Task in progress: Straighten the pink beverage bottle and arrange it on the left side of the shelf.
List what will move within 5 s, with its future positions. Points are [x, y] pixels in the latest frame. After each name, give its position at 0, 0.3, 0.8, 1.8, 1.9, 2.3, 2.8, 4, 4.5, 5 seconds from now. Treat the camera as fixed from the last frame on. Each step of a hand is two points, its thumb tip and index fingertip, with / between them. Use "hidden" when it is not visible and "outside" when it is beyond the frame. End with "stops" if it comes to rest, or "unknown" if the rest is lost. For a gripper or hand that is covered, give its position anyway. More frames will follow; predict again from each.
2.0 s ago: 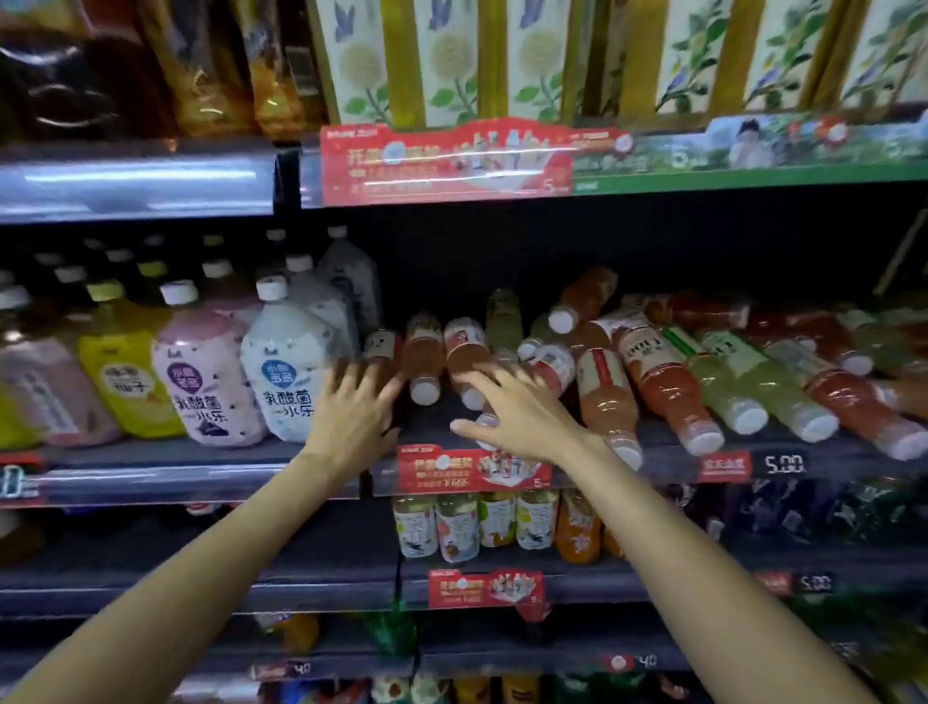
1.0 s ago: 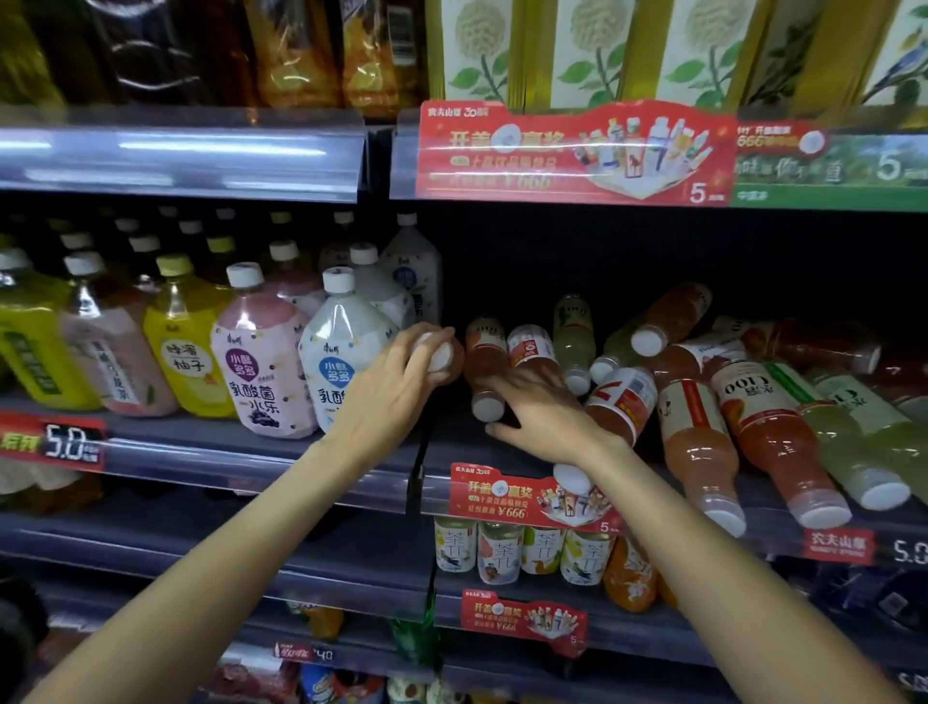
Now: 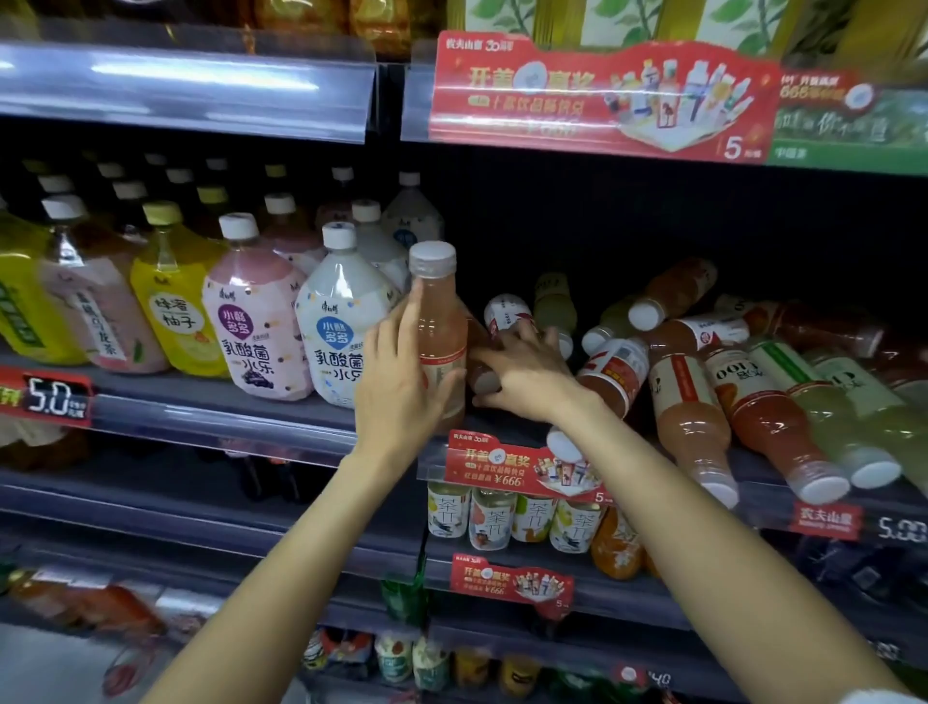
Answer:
pink C100 drink bottle: [436, 337] [434, 337] [444, 337] [442, 337] [445, 334] [455, 325] stops
pink C100 drink bottle: [476, 345] [476, 344] [528, 346] [490, 306] [483, 287] stops
pink drink bottle with red and white label: [510, 322] [510, 322] [510, 322] [510, 322] [510, 322] [516, 346] [547, 354] [525, 296] [504, 295] [504, 295]
green C100 drink bottle: [554, 308] [554, 308] [554, 308] [554, 308] [554, 308] [554, 308] [554, 308] hidden [550, 311] [548, 332]
left hand: [462, 367]/[412, 279] [454, 375]/[405, 285] [465, 370]/[422, 280] [453, 386]/[409, 313] [455, 382]/[413, 309] [455, 365]/[419, 295] [487, 397]/[454, 324] [453, 370]/[428, 296] [456, 372]/[431, 298] [460, 372]/[434, 298]
right hand: [473, 395]/[471, 357] [489, 390]/[502, 334] [528, 286]/[542, 251] [486, 338]/[494, 282] [506, 337]/[511, 283] [514, 394]/[533, 316] [559, 367]/[592, 312] [515, 305]/[554, 233] [559, 338]/[554, 317] [514, 384]/[520, 358]

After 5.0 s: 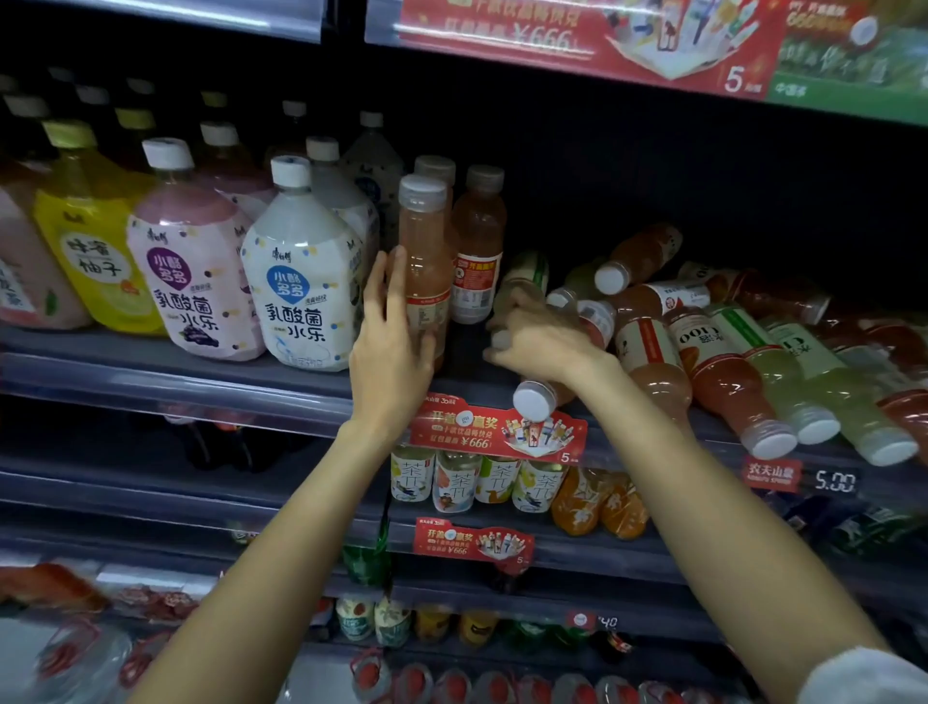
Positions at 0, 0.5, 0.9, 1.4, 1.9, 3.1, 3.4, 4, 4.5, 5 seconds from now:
pink C100 drink bottle: [425, 276] [424, 274] [423, 272] [422, 271] [410, 259] stops
green C100 drink bottle: [519, 290] [506, 317] [491, 295] [484, 284] [480, 192] stops
pink drink bottle with red and white label: [568, 353] [568, 353] [568, 353] [568, 353] [513, 332] [490, 295] [481, 295] stops
green C100 drink bottle: [579, 284] [579, 284] [579, 284] [579, 284] [579, 284] [579, 284] [579, 284] [537, 270] [544, 304] [541, 278]
left hand: [427, 331]/[399, 250] [437, 336]/[398, 252] [436, 334]/[397, 250] [438, 330]/[393, 249] [461, 329]/[429, 267] [494, 300]/[480, 250] [512, 323]/[465, 248] [499, 321]/[460, 244] stops
right hand: [483, 346]/[488, 319] [504, 349]/[469, 334] [480, 264]/[503, 231] [469, 306]/[506, 240] [556, 335]/[524, 281] [477, 328]/[502, 296] [525, 330]/[522, 301] [537, 319]/[522, 289] [558, 330]/[578, 292] [552, 221]/[576, 193]

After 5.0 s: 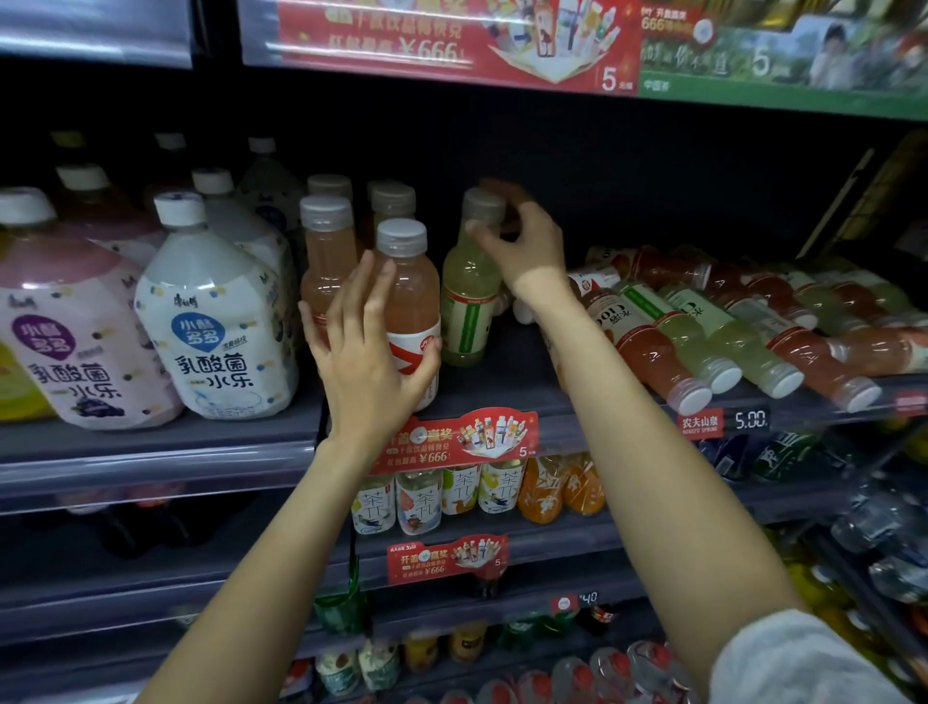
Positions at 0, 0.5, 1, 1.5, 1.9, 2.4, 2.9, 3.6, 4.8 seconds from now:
green C100 drink bottle: [470, 283] [456, 268] [442, 182] stops
pink C100 drink bottle: [525, 266] [525, 266] [519, 274] [498, 279] [492, 331] [526, 316] [467, 294] [451, 206] [451, 206]
pink C100 drink bottle: [587, 360] [587, 360] [587, 360] [587, 360] [587, 360] [587, 360] [587, 360] [598, 352] [500, 307]
red C100 drink bottle: [644, 347] [644, 347] [644, 347] [644, 347] [644, 347] [644, 347] [644, 347] [641, 337] [720, 346]
left hand: [430, 330]/[384, 262] [432, 332]/[383, 261] [433, 331]/[384, 261] [434, 331]/[384, 264] [443, 354]/[421, 295] [535, 311]/[502, 266] [426, 325]/[377, 271] [595, 413]/[624, 384] [499, 330]/[475, 262]
right hand: [468, 227]/[486, 198] [452, 303]/[483, 273] [498, 319]/[498, 281] [490, 322]/[490, 295] [490, 375]/[492, 352] [548, 337]/[542, 280] [455, 326]/[496, 282] [628, 359]/[602, 318] [563, 337]/[544, 301]

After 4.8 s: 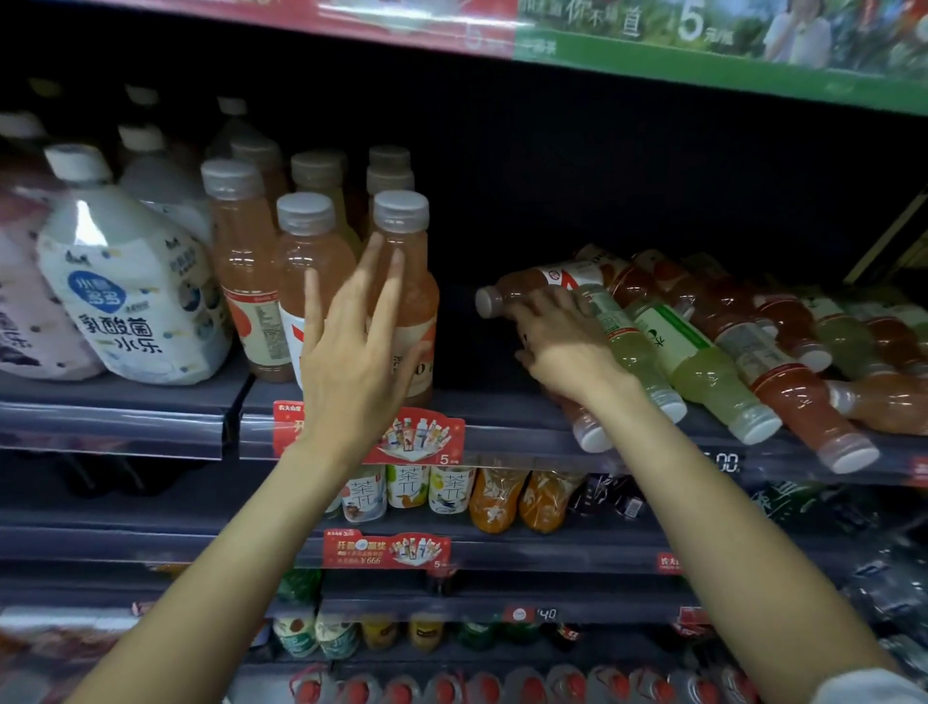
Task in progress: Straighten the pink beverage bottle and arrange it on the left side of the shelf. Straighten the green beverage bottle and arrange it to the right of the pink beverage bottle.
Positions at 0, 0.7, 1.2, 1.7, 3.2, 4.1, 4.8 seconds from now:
pink drink bottle with red and white label: [539, 286] [542, 286] [494, 275] [471, 260] [484, 196] stops
red C100 drink bottle: [576, 409] [576, 409] [576, 409] [576, 409] [602, 316] [476, 276] [506, 276]
green C100 drink bottle: [626, 348] [626, 348] [626, 348] [626, 348] [626, 348] [626, 348] [651, 352]
left hand: [419, 326]/[384, 248] [409, 318]/[380, 254] [416, 332]/[378, 254] [414, 337]/[382, 259] [599, 351]/[552, 301] [504, 335]/[474, 287] [623, 380]/[656, 320]
right hand: [517, 341]/[504, 299] [508, 307]/[493, 280] [498, 252]/[523, 230] [456, 279]/[494, 215] [603, 341]/[647, 273] [481, 338]/[492, 295] [659, 386]/[690, 353]

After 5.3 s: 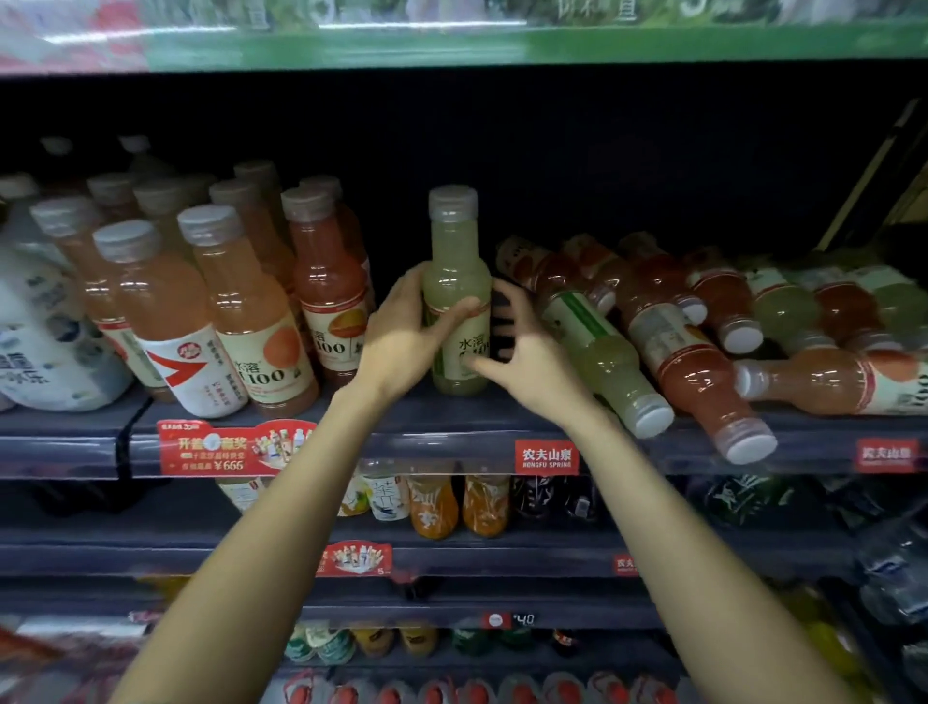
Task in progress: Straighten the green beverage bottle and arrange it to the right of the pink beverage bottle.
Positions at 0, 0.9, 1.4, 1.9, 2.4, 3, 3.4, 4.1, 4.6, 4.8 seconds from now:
green C100 drink bottle: [457, 293] [386, 264] stops
green C100 drink bottle: [602, 356] [602, 356] [603, 360] [523, 305] [419, 318] [353, 315] stops
red C100 drink bottle: [548, 271] [548, 271] [548, 271] [548, 271] [548, 271] [548, 271] [548, 271] [504, 303] [459, 276] [447, 272]
left hand: [480, 298]/[445, 264] [409, 345]/[417, 291] [568, 368]/[616, 317] [538, 346]/[505, 276] [336, 315]/[315, 287] [290, 336]/[211, 279] [379, 339]/[302, 285] [391, 346]/[310, 278] stops
right hand: [459, 357]/[486, 281] [443, 334]/[440, 307] [609, 398]/[636, 343] [524, 331]/[550, 255] [411, 386]/[452, 304] [366, 376]/[389, 304] [461, 350]/[460, 310] [528, 325]/[528, 279] [455, 222]/[477, 189] [448, 275]/[468, 228]

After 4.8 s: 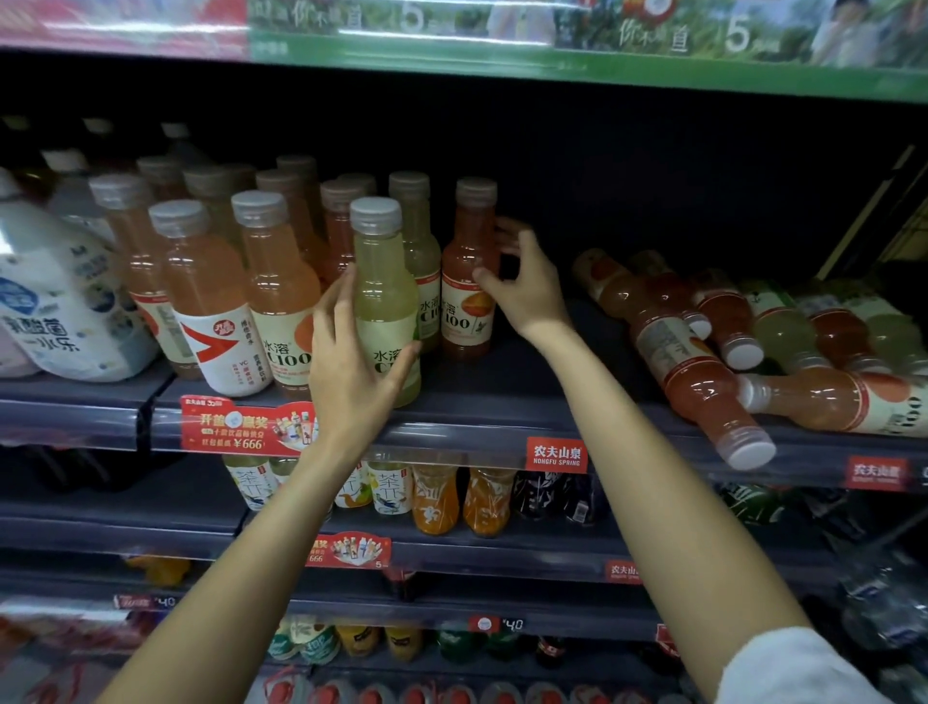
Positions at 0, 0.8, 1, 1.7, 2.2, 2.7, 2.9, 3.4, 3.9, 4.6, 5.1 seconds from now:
red C100 drink bottle: [470, 271] [454, 246] [460, 236] stops
red C100 drink bottle: [697, 386] [697, 386] [697, 386] [706, 382] [639, 313] [506, 294] [490, 281] [478, 267] stops
pink C100 drink bottle: [615, 287] [615, 287] [615, 287] [615, 287] [615, 287] [615, 287] [615, 287] [588, 293] [597, 316] [553, 313] [467, 305]
left hand: [416, 337]/[347, 267] [419, 338]/[346, 265] [410, 341]/[338, 274] [661, 405]/[710, 336] [664, 354]/[627, 277] [502, 332]/[468, 266] [495, 331]/[458, 281] [535, 343]/[530, 284] [566, 349]/[581, 271] [580, 348]/[520, 289] [483, 338]/[454, 286]
right hand: [473, 273]/[494, 231] [467, 320]/[471, 257] [477, 332]/[471, 287] [715, 433]/[736, 382] [666, 353]/[707, 287] [501, 346]/[528, 293] [486, 331]/[510, 291] [593, 325]/[607, 298] [614, 357]/[631, 317] [584, 325]/[591, 276] [491, 328]/[491, 299]

